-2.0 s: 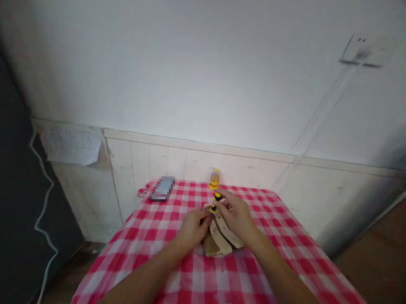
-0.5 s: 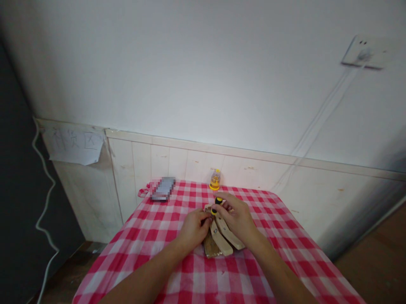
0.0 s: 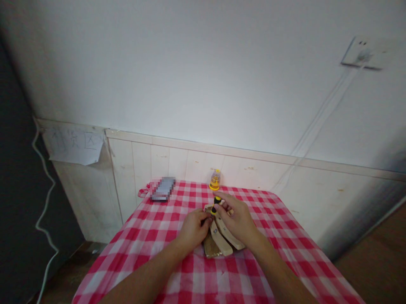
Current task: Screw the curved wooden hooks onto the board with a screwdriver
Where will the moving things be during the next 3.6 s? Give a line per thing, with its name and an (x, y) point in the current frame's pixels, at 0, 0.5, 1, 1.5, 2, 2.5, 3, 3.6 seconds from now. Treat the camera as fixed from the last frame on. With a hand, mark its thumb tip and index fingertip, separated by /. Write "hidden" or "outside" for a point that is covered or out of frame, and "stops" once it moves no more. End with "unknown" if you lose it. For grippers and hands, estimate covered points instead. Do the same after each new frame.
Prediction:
yellow and black screwdriver: (216, 206) (215, 206) (216, 206) (215, 206) (214, 206) (215, 205) (230, 194) (271, 238)
left hand: (216, 217)/(213, 219) (216, 218)/(213, 219) (215, 218)/(214, 220) (216, 217)/(213, 219) (216, 219)/(213, 217) (216, 218)/(213, 218) (214, 217)/(211, 214) (210, 216)/(206, 213)
right hand: (217, 204)/(211, 193) (215, 204)/(211, 193) (215, 204)/(211, 194) (214, 204)/(211, 194) (217, 205)/(210, 192) (214, 204)/(213, 195) (229, 187)/(229, 179) (268, 219)/(271, 226)

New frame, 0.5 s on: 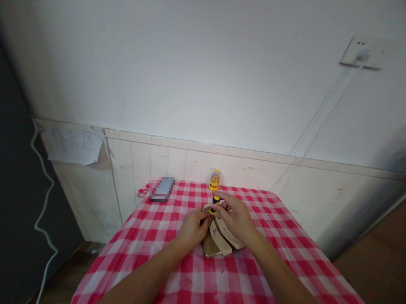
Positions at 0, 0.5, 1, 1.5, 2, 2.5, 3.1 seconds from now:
yellow and black screwdriver: (214, 205) (215, 205) (214, 205) (214, 206) (215, 205) (229, 194) (270, 237)
left hand: (215, 217)/(212, 219) (215, 217)/(213, 219) (215, 217)/(212, 219) (216, 219)/(212, 217) (216, 218)/(212, 217) (213, 216)/(210, 214) (209, 216)/(206, 212)
right hand: (214, 204)/(210, 193) (214, 204)/(210, 194) (213, 204)/(211, 194) (216, 205)/(210, 192) (214, 204)/(212, 194) (228, 187)/(228, 179) (267, 219)/(271, 225)

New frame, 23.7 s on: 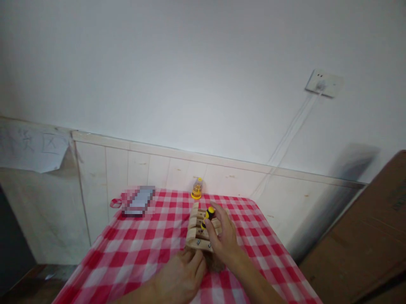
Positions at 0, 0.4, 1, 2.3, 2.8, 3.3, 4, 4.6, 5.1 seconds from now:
yellow and black screwdriver: (207, 219) (205, 227) stops
left hand: (199, 267)/(203, 269) (191, 266)/(199, 259) (193, 266)/(198, 257) (194, 266)/(197, 262) (193, 267)/(198, 262) (193, 265)/(198, 259) (194, 267)/(198, 264) (193, 264)/(197, 258) (193, 263)/(198, 255)
right hand: (209, 219)/(209, 205) (207, 229)/(208, 212) (208, 225)/(206, 210) (202, 226)/(200, 213) (206, 226)/(203, 210) stops

